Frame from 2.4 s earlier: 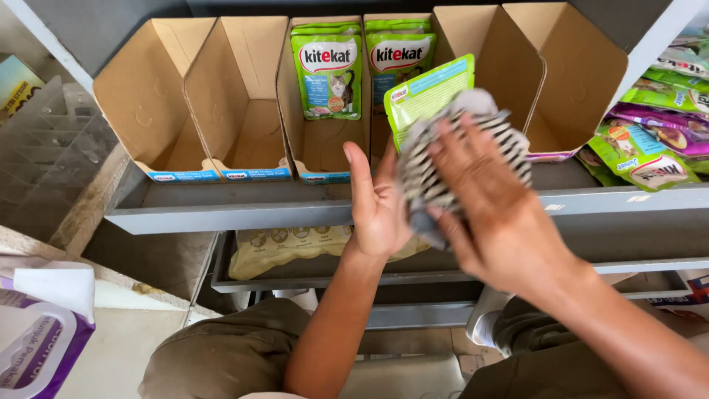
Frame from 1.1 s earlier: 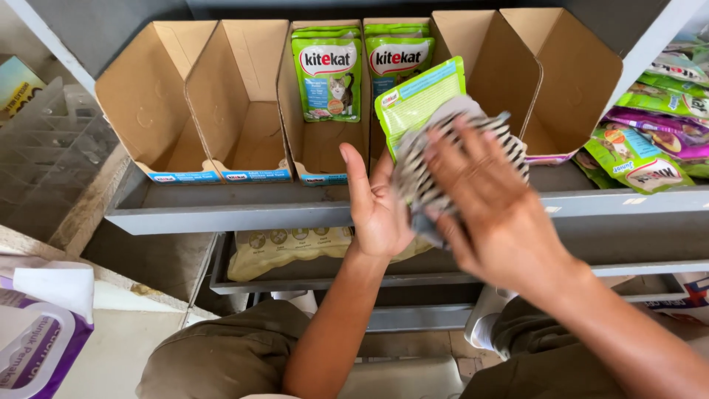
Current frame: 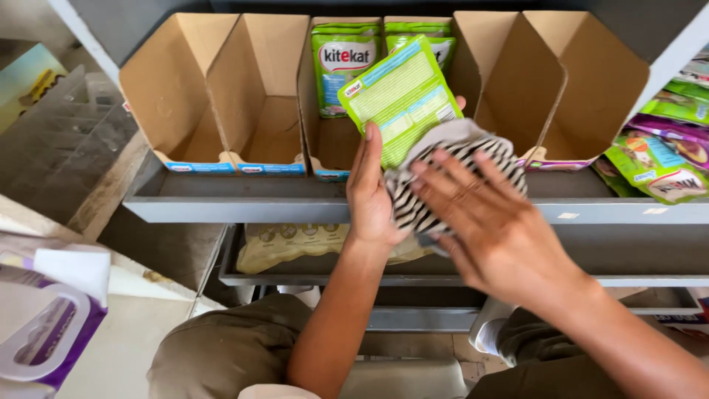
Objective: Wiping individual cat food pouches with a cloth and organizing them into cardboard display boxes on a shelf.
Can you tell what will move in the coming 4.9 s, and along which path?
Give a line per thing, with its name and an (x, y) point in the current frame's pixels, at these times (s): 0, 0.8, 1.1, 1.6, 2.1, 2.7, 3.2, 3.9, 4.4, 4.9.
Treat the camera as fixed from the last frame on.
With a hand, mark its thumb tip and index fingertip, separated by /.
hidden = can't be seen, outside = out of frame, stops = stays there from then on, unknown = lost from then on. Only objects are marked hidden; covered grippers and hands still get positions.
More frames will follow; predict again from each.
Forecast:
black-and-white striped cloth: (454, 181) (460, 176) (461, 177) (439, 199) (478, 149) (504, 130) (445, 139) (562, 151) (533, 171) (507, 190)
green Kitekat Junior pouch: (403, 105) (386, 111) (389, 108) (386, 108) (401, 111) (427, 117) (473, 72) (515, 122) (430, 23) outside
left hand: (368, 132)/(403, 106) (351, 129)/(395, 83) (352, 131)/(395, 89) (344, 130)/(375, 94) (368, 129)/(416, 88) (388, 136)/(430, 103) (377, 151)/(435, 112) (497, 103)/(510, 9) (377, 14)/outside outside
right hand: (438, 234)/(417, 178) (434, 221)/(433, 162) (436, 224)/(432, 166) (442, 239)/(424, 178) (456, 201)/(445, 148) (470, 191)/(468, 141) (436, 187)/(428, 127) (542, 160)/(545, 134) unknown

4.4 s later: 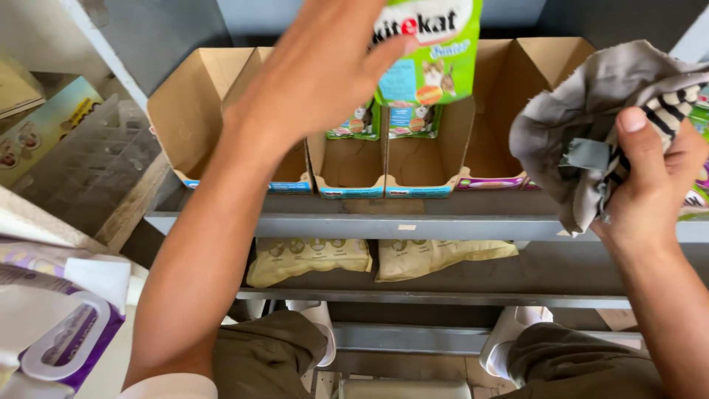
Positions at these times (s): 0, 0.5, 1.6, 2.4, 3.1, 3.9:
black-and-white striped cloth: (539, 184) (512, 203) (305, 194) (305, 202) (303, 201) (312, 205)
green Kitekat Junior pouch: (427, 44) (286, 23) (286, 54) (308, 84) (312, 83) (295, 84)
left hand: (376, 37)/outside (251, 2)/outside (266, 29)/(289, 8) (293, 63)/(295, 40) (316, 61)/(313, 41) (278, 68)/(296, 45)

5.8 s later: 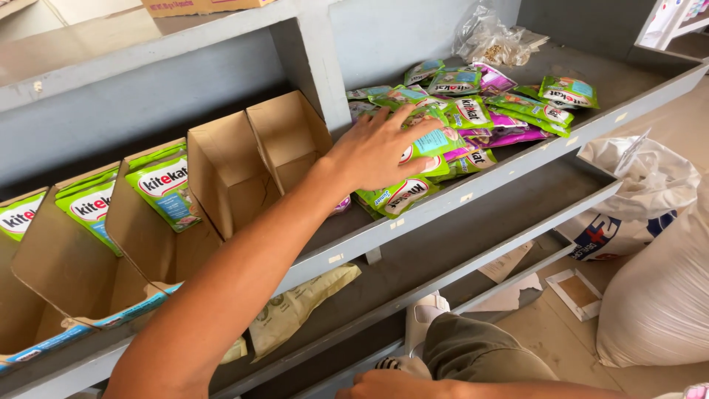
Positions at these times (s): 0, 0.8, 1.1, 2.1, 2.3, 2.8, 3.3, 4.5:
black-and-white striped cloth: (399, 367) (413, 358) (411, 359) (376, 277) (337, 276) (313, 194) (212, 296) (221, 270)
green Kitekat Junior pouch: (428, 140) (425, 136) (421, 141) (311, 241) (273, 239) (233, 262) (226, 234) (204, 238)
left hand: (430, 158)/(441, 120) (403, 131)/(372, 147) (394, 147)/(376, 150) (255, 224)/(269, 216) (236, 264)/(261, 239) (229, 276)/(243, 226) (153, 289)/(219, 223) (170, 294)/(217, 249)
right hand: outside/(355, 398) outside outside (361, 267)/(362, 256) (319, 265)/(316, 253) (341, 199)/(337, 186) (226, 348)/(178, 294) (230, 325)/(186, 270)

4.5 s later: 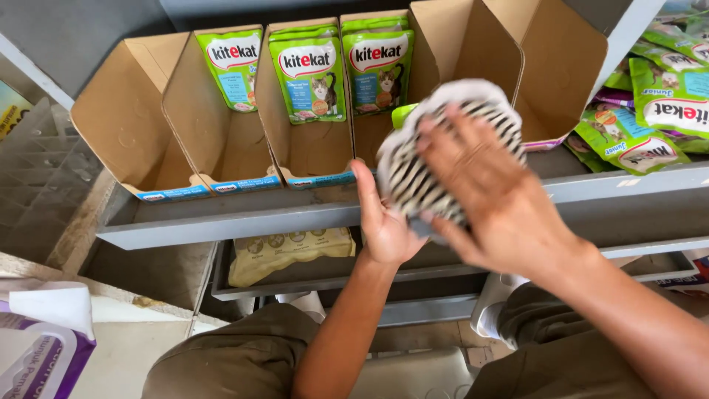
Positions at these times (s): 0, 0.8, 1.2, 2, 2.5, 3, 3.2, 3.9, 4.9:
black-and-white striped cloth: (449, 155) (424, 176) (446, 151) (442, 176) (466, 138) (429, 179) (445, 173) (438, 188) (436, 164)
green Kitekat Junior pouch: (408, 122) (428, 128) (416, 149) (441, 124) (424, 203) (411, 132) (401, 128) (420, 132) (405, 99)
left hand: (354, 168)/(419, 137) (336, 164)/(408, 138) (336, 159)/(423, 123) (347, 166)/(419, 136) (357, 167)/(442, 135) (340, 157)/(390, 120) (364, 152)/(395, 123) (339, 158)/(408, 128) (401, 177)/(405, 135)
right hand: (428, 216)/(418, 143) (415, 223)/(409, 150) (432, 204)/(434, 132) (435, 232)/(426, 157) (437, 206)/(441, 125) (428, 230)/(410, 159) (427, 226)/(419, 158) (430, 235)/(419, 166) (487, 262)/(456, 194)

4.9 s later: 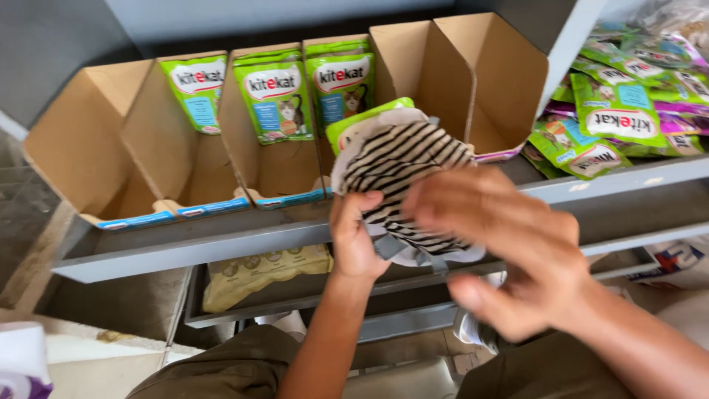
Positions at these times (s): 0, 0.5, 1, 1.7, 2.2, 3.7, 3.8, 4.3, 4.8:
black-and-white striped cloth: (404, 186) (408, 195) (406, 196) (413, 197) (416, 189) (396, 208) (402, 197) (405, 207) (415, 233)
green Kitekat Junior pouch: (371, 127) (364, 140) (363, 139) (396, 145) (396, 152) (352, 163) (354, 167) (359, 172) (388, 165)
left hand: (372, 201)/(374, 161) (372, 209)/(365, 180) (371, 210)/(365, 180) (382, 205)/(390, 175) (323, 188)/(391, 161) (318, 184)/(347, 154) (324, 189)/(353, 154) (325, 193)/(353, 165) (346, 184)/(373, 159)

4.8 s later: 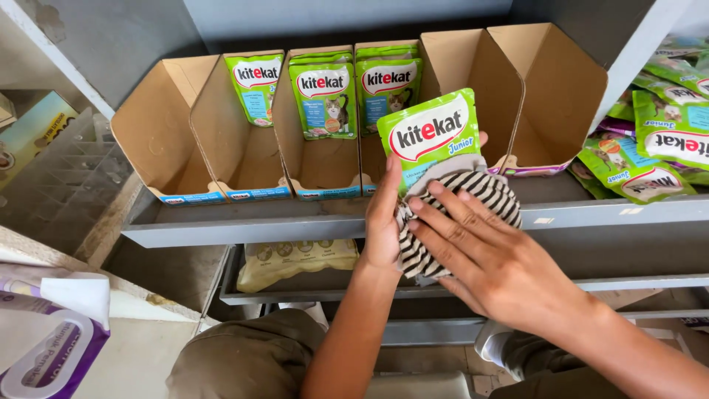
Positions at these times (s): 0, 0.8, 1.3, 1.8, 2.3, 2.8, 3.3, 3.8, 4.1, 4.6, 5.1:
black-and-white striped cloth: (456, 219) (465, 168) (455, 186) (432, 207) (472, 172) (478, 155) (436, 198) (459, 180) (459, 180) (453, 185) (438, 204)
green Kitekat Junior pouch: (434, 153) (424, 123) (387, 135) (383, 135) (375, 134) (382, 130) (392, 122) (388, 128) (386, 133) (395, 130) (393, 127)
left hand: (392, 168)/(420, 146) (393, 141)/(430, 114) (355, 141)/(396, 99) (349, 140)/(382, 89) (338, 140)/(381, 96) (354, 141)/(392, 93) (354, 142)/(396, 112) (358, 141)/(405, 96) (358, 144)/(405, 101) (365, 141)/(410, 98) (362, 139)/(410, 97)
right hand: (437, 275)/(413, 220) (433, 226)/(431, 157) (434, 237)/(428, 175) (423, 262)/(402, 204) (474, 198)/(468, 137) (462, 207)/(449, 146) (440, 249)/(414, 192) (446, 237)/(431, 172) (443, 231)/(432, 173) (454, 230)/(435, 171) (442, 256)/(411, 199)

